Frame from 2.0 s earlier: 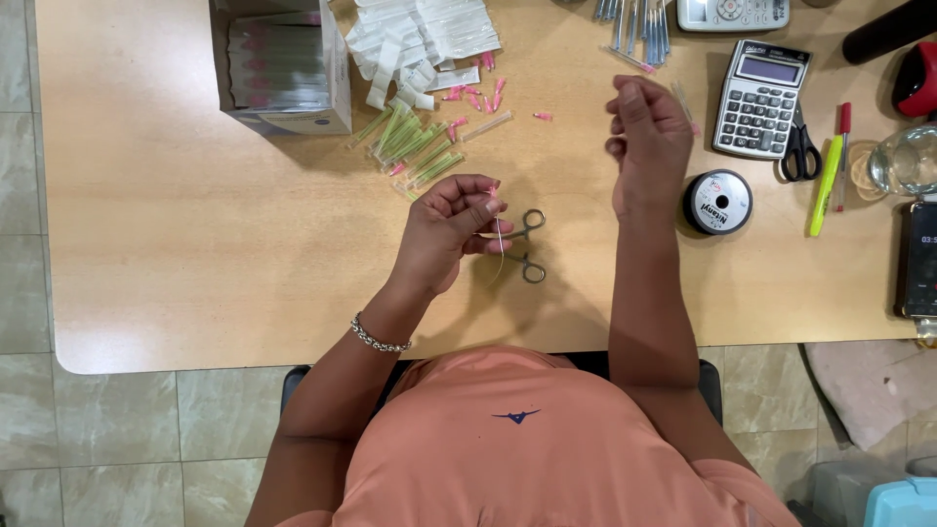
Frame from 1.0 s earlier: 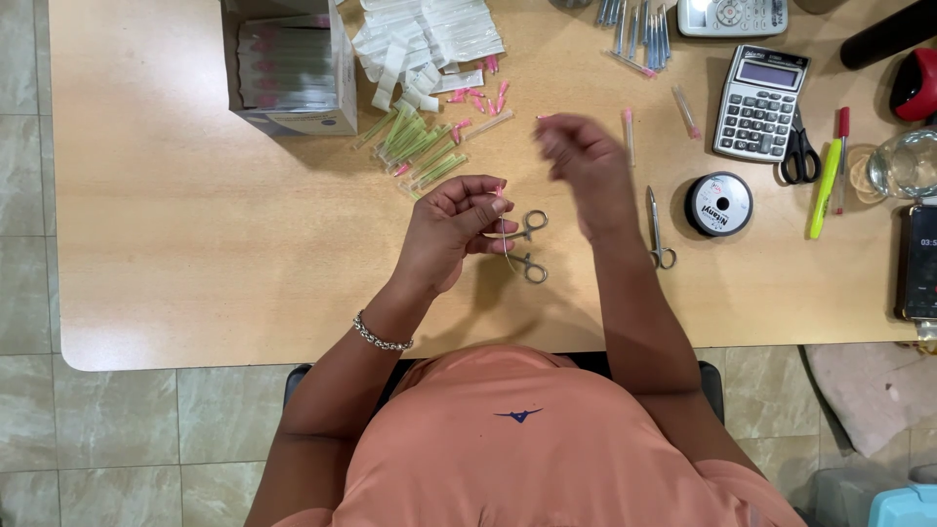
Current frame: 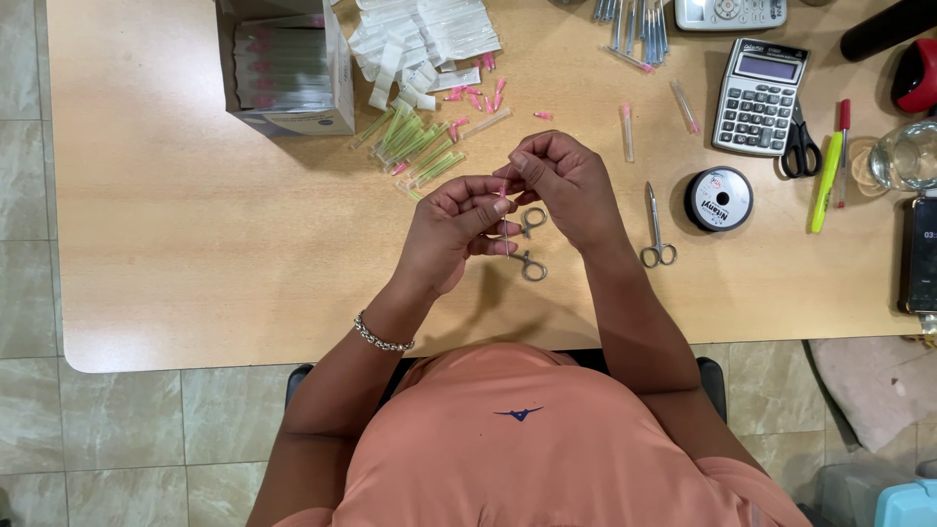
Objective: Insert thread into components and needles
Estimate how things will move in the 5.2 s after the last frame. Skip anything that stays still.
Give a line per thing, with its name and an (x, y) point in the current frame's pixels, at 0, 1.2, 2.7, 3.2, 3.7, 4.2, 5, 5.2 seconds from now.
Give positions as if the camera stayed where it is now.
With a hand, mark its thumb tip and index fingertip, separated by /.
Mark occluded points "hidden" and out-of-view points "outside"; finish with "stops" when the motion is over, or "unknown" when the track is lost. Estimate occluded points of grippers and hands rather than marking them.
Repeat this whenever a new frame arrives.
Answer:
curved steel forceps: (512, 249) (500, 254) (492, 230) (491, 230) (495, 234) (495, 227) (511, 266) (509, 264)
thin metal needle: (505, 228) (470, 164) (501, 175) (503, 176) (501, 183) (513, 184) (475, 146) (485, 154)
pink needle hub: (501, 193) (434, 174) (467, 187) (467, 187) (467, 192) (478, 187) (459, 168) (464, 176)
clear nylon thread: (509, 168) (563, 106) (563, 106) (563, 106) (563, 106) hidden hidden hidden
left hand: (506, 202)/(504, 187) (430, 177)/(421, 170) (466, 190)/(459, 185) (466, 184)/(472, 187) (464, 185)/(476, 192) (479, 184)/(480, 192) (446, 168)/(460, 167) (453, 177)/(468, 177)
right hand: (513, 154)/(515, 159) (542, 278)/(527, 241) (479, 283)/(491, 275) (472, 277)/(492, 273) (489, 287)/(498, 290) (468, 267)/(497, 262) (533, 304)/(535, 252) (536, 289)/(531, 244)

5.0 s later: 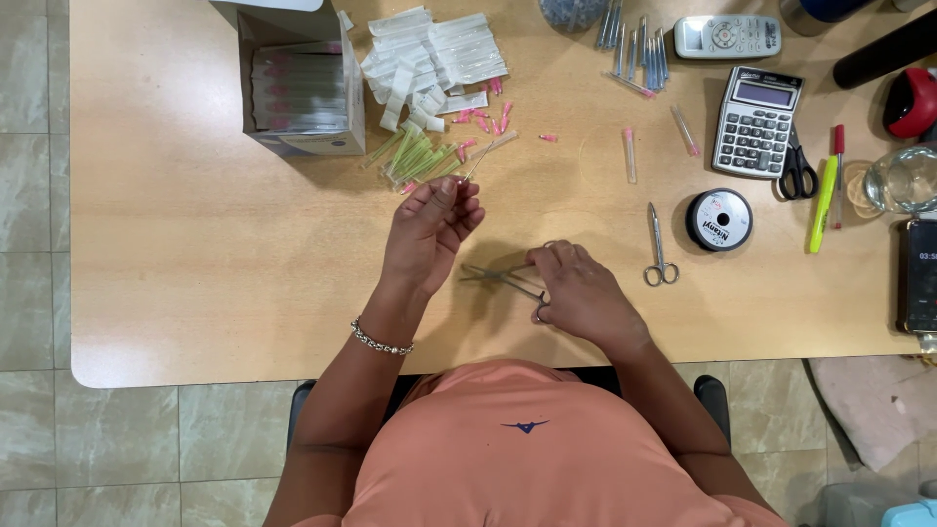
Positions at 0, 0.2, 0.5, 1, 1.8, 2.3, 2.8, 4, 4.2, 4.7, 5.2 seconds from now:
thin metal needle: (477, 161) (487, 169) (525, 203) (658, 173) (614, 174) (554, 197) (533, 218) (521, 210) (519, 214) stops
pink needle hub: (461, 181) (466, 190) (503, 221) hidden hidden hidden hidden hidden hidden hidden hidden
left hand: (449, 182)/(463, 181) (456, 190)/(470, 191) (493, 217)/(503, 220) (435, 200)/(442, 197) (376, 204)/(378, 179) (462, 176)/(457, 172) (524, 220)/(523, 209) (513, 234)/(512, 224) stops
right hand: (533, 315)/(535, 264) (535, 301)/(530, 257) (510, 238)/(514, 213) (628, 186)/(632, 198) (626, 176)/(628, 176) (558, 202)/(560, 198) (545, 210)/(547, 214) (522, 195)/(521, 203) (521, 199)/(520, 203) stops

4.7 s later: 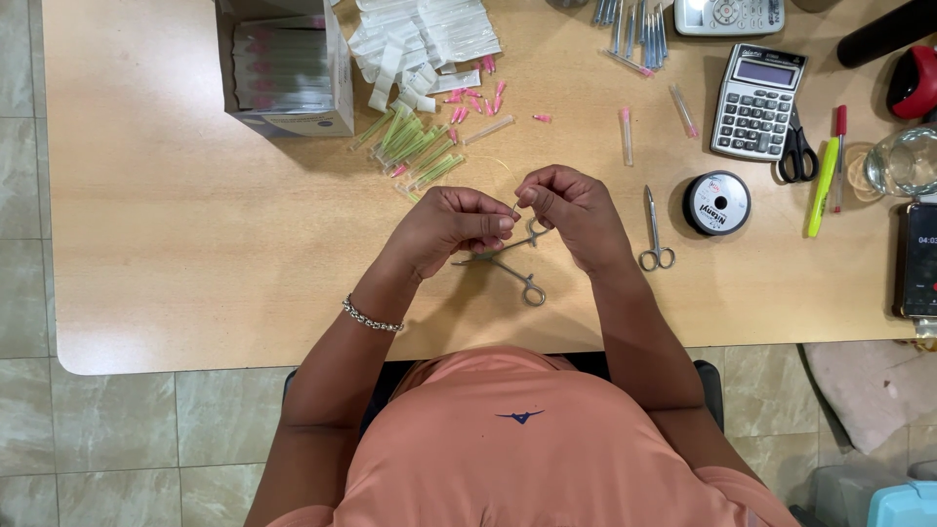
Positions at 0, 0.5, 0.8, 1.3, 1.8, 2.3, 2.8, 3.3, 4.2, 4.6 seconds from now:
small steel scissors: (654, 234) (654, 234) (654, 234) (654, 234) (654, 234) (654, 234) (654, 234) (654, 234) (644, 241) (573, 267)
thin metal needle: (518, 202) (517, 205) (514, 211) (517, 208) (515, 209) (514, 208) (513, 209) (494, 182) (577, 163) (572, 156)
clear nylon thread: (511, 211) (511, 216) (510, 219) (511, 215) (511, 215) (510, 217) (508, 216) (499, 216) (600, 189) (590, 185)
left hand: (512, 226)/(510, 215) (510, 230)/(510, 217) (510, 231)/(510, 215) (512, 226)/(513, 211) (508, 225)/(510, 212) (510, 228)/(511, 214) (511, 225)/(511, 211) (501, 189)/(498, 178) (577, 136)/(576, 134) (569, 142)/(571, 138)
right hand: (522, 188)/(520, 191) (522, 192)/(518, 198) (519, 191)/(516, 198) (524, 199)/(520, 200) (519, 204)/(521, 206) (522, 203)/(525, 201) (518, 195)/(519, 194) (502, 231)/(506, 229) (648, 266)/(661, 254) (527, 286)/(552, 265)

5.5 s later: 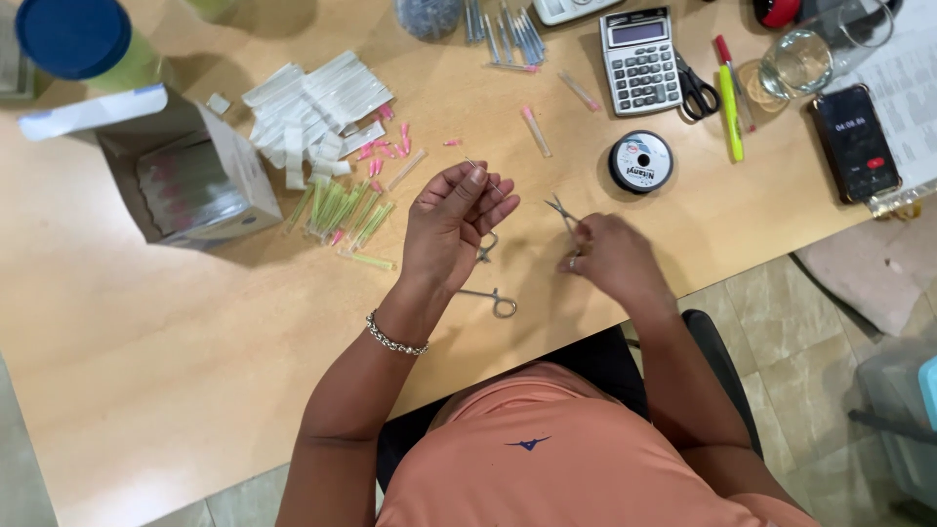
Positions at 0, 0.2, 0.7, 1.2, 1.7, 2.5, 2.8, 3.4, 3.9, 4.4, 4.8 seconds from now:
curved steel forceps: (476, 281) (476, 281) (476, 281) (476, 281) (476, 281) (476, 281) (456, 256) (471, 263) (441, 203) (425, 188) (424, 185)
small steel scissors: (571, 227) (578, 213) (581, 188) stops
thin metal needle: (482, 174) (453, 191) (424, 187) (433, 182) (430, 188) (431, 196) (418, 179) (421, 182) (430, 180) (428, 174) (425, 172)
clear nylon thread: hidden hidden hidden (432, 174) (427, 172) (429, 178) (411, 164) (413, 165) (426, 170) hidden hidden
left hand: (478, 172)/(481, 170) (452, 193)/(454, 189) (420, 189)/(420, 185) (435, 190)/(433, 186) (434, 192)/(432, 189) (432, 190)/(431, 186) (418, 177)/(418, 171) (419, 179)/(419, 172) (432, 186)/(429, 177) (426, 184)/(422, 174) (425, 185)/(422, 172)
right hand: (556, 268)/(578, 236) (571, 258)/(597, 197) (446, 163)/(445, 156) (426, 165)/(427, 164) (423, 154)/(428, 158) (433, 154)/(429, 143) (495, 279)/(478, 236) (514, 277)/(508, 251) (486, 228)/(452, 243) (497, 219)/(448, 245) (489, 220)/(454, 244)

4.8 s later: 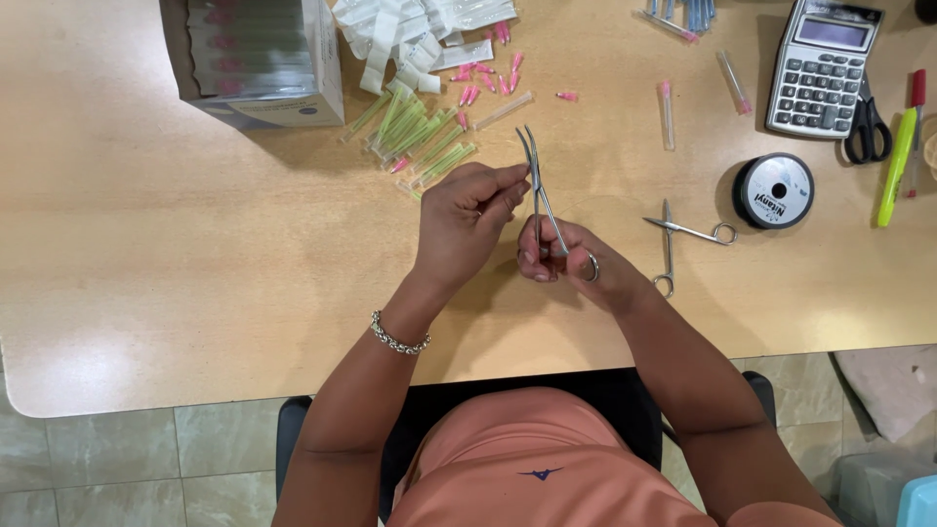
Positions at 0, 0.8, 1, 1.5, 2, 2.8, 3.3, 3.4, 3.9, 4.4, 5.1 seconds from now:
thin metal needle: (527, 171) (527, 177) (526, 178) (507, 169) (523, 178) (524, 181) (519, 176) (512, 170) (518, 176) (528, 185) (524, 184)
right hand: (589, 258)/(526, 258) (566, 268)/(540, 274) (576, 260)/(544, 273) (615, 261)/(532, 271) (616, 259)/(528, 276) (583, 251)/(538, 272) (609, 233)/(540, 265) (610, 235)/(540, 266) (603, 252)/(534, 277) (594, 249)/(529, 274) (558, 255)/(536, 276)

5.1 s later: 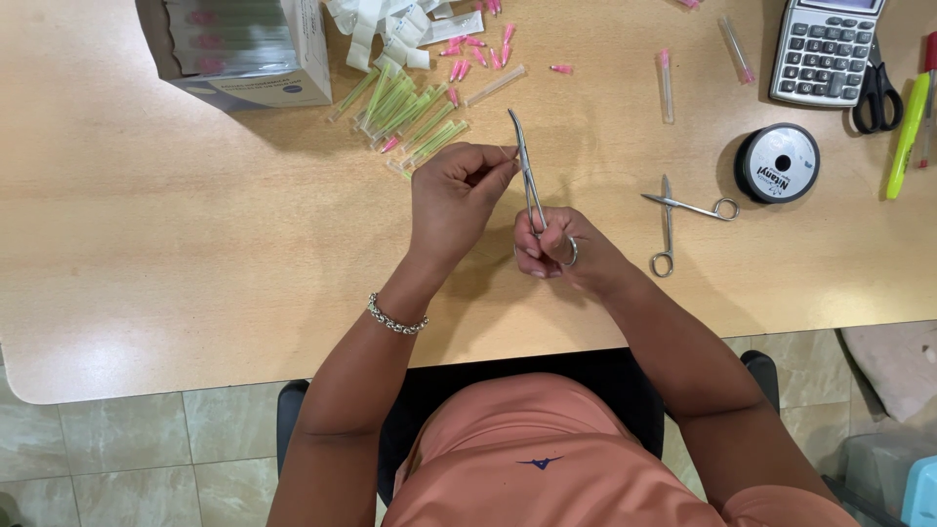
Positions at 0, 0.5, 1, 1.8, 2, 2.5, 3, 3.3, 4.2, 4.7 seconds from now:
curved steel forceps: (531, 186) (563, 215) (565, 211) (556, 217) (556, 217) (556, 221) (557, 222) (556, 224) (561, 227) (643, 193)
thin metal needle: (517, 157) (512, 160) (499, 164) (506, 176) (506, 178) (506, 180) (507, 181) (507, 183) (512, 186) (495, 186)
left hand: (514, 161)/(518, 157) (514, 173)/(507, 137) (502, 183)/(498, 152) (505, 197)/(504, 171) (506, 196)/(505, 174) (506, 198)/(505, 178) (509, 199)/(507, 180) (510, 198)/(506, 181) (511, 200)/(510, 179) (506, 182)/(506, 161)
right hand: (551, 228)/(532, 252) (569, 276)/(576, 269) (583, 278)/(591, 266) (563, 277)/(579, 267) (561, 280)/(576, 269) (560, 282)/(578, 269) (560, 283)/(578, 270) (556, 284)/(577, 270) (556, 296)/(579, 273) (600, 270)/(634, 252)

